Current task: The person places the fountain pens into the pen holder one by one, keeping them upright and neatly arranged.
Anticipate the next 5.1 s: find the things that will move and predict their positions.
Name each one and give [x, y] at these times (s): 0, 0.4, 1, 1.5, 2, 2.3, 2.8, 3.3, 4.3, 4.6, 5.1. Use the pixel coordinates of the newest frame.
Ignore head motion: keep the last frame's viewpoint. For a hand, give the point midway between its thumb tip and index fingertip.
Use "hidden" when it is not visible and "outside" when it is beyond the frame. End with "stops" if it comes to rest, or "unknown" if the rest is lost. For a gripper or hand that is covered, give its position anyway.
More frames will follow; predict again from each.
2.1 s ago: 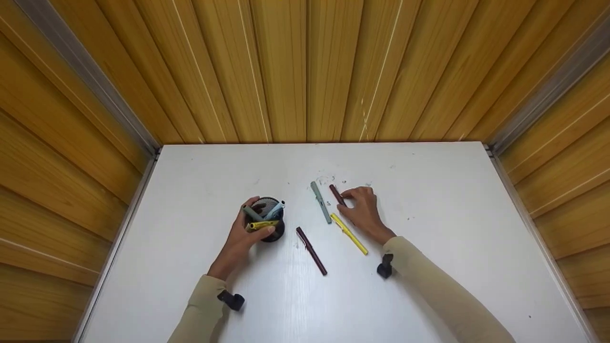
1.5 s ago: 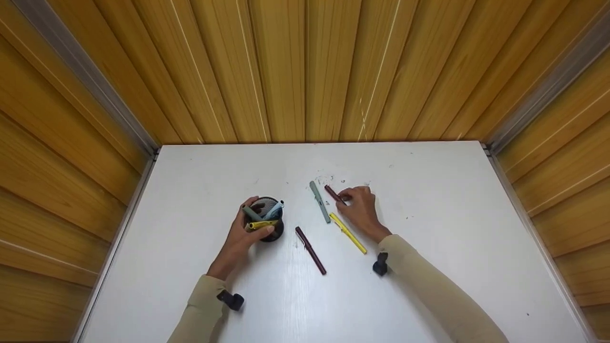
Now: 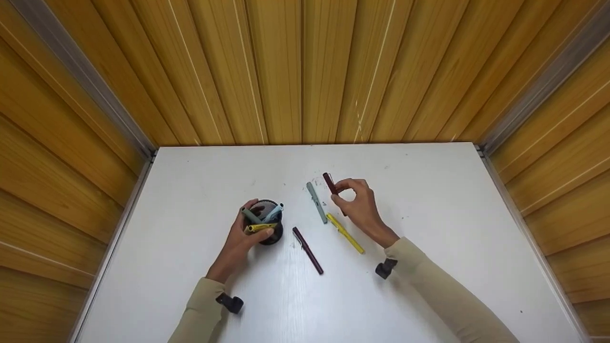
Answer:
dark red fountain pen: [335, 192] [328, 194] [313, 193] [302, 195] [288, 197] [281, 199] [271, 203] [262, 212] hidden hidden hidden
right hand: [337, 195] [330, 196] [317, 196] [305, 199] [291, 200] [284, 202] [274, 208] [269, 215] [303, 220] [309, 226] [311, 239]

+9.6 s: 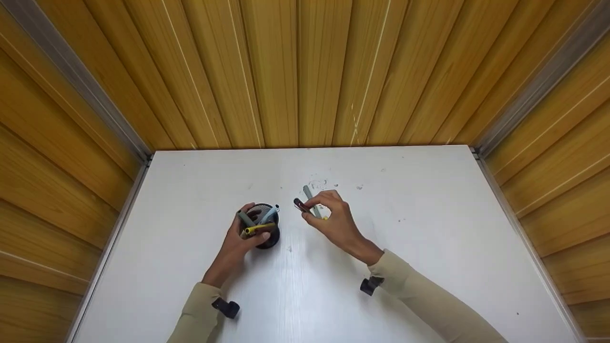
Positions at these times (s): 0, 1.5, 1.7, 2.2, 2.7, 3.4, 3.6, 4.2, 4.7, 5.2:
dark maroon fountain pen: [305, 209] [273, 205] [270, 206] [263, 208] [261, 219] stops
right hand: [307, 215] [275, 210] [273, 210] [266, 212] [266, 215] [295, 212] [301, 214] [318, 219] [329, 226] [337, 231]

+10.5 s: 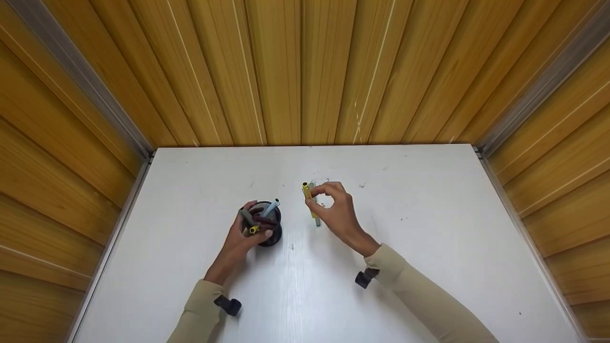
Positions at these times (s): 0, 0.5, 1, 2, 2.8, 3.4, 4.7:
yellow fountain pen: [310, 200] [302, 198] [289, 197] [268, 201] [265, 208] [265, 219] [265, 219]
right hand: [312, 201] [303, 199] [290, 200] [270, 202] [267, 210] [282, 205] [314, 203]

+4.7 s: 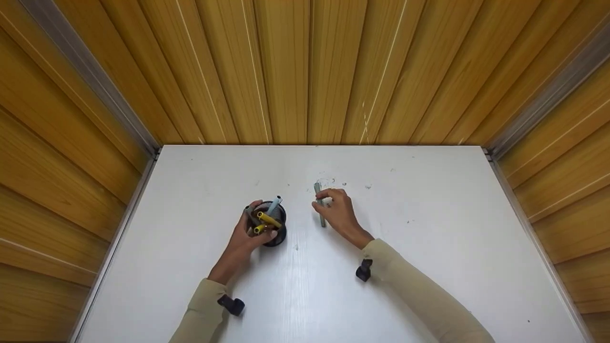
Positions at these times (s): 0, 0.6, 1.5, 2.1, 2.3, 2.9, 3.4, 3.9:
gray-green fountain pen: [320, 204] [320, 204] [320, 202] [320, 203] [320, 204] [323, 204] [335, 203] [340, 206]
right hand: [319, 203] [320, 205] [321, 203] [320, 204] [320, 204] [323, 204] [331, 203] [332, 202]

